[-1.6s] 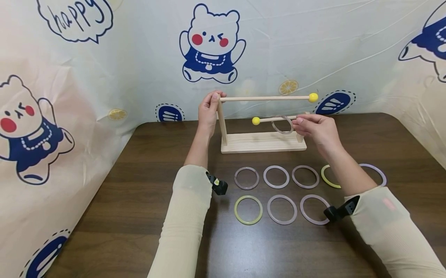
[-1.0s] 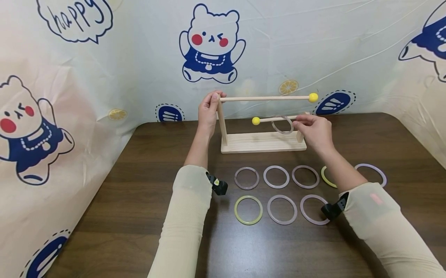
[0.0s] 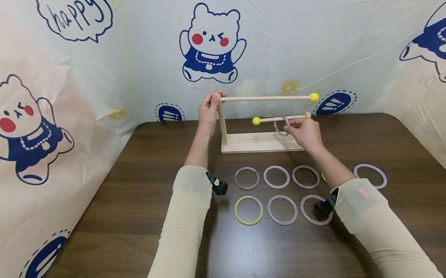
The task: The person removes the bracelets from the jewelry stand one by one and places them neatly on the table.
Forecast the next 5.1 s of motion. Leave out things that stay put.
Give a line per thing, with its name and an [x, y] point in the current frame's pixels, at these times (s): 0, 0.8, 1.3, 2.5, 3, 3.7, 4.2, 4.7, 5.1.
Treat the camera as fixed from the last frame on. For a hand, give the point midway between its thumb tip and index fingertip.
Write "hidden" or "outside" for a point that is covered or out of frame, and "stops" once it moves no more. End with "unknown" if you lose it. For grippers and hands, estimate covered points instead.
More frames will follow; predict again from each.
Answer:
translucent mauve bracelet: [282, 126] [277, 125] [273, 127] [267, 125] [264, 125] [259, 124] [260, 124] [262, 127] [263, 134]
right hand: [280, 126] [275, 124] [271, 127] [265, 125] [261, 124] [259, 122] [261, 123] [264, 126] [267, 128]

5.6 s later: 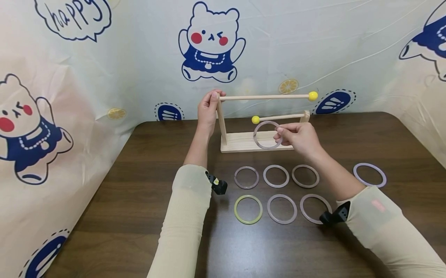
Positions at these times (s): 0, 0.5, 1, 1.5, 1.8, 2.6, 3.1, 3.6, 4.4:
translucent mauve bracelet: [268, 135] [272, 138] [276, 141] [278, 143] [282, 146] [291, 150] [298, 155] [299, 161] [304, 171]
right hand: [271, 129] [275, 132] [278, 134] [280, 136] [284, 138] [293, 142] [299, 148] [300, 153] [304, 162]

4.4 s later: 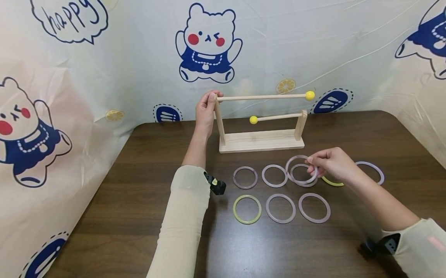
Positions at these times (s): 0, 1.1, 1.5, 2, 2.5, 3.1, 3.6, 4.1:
translucent mauve bracelet: [302, 170] [314, 178] [325, 179] [335, 183] [347, 188] [354, 195] [359, 200] [356, 206]
right hand: [301, 161] [315, 170] [325, 171] [336, 175] [347, 181] [356, 187] [361, 192] [356, 196]

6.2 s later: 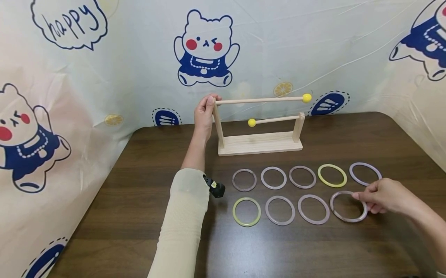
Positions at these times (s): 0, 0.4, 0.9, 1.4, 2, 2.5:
right hand: [354, 203] [356, 204] [357, 200] [353, 197] [338, 157] unknown

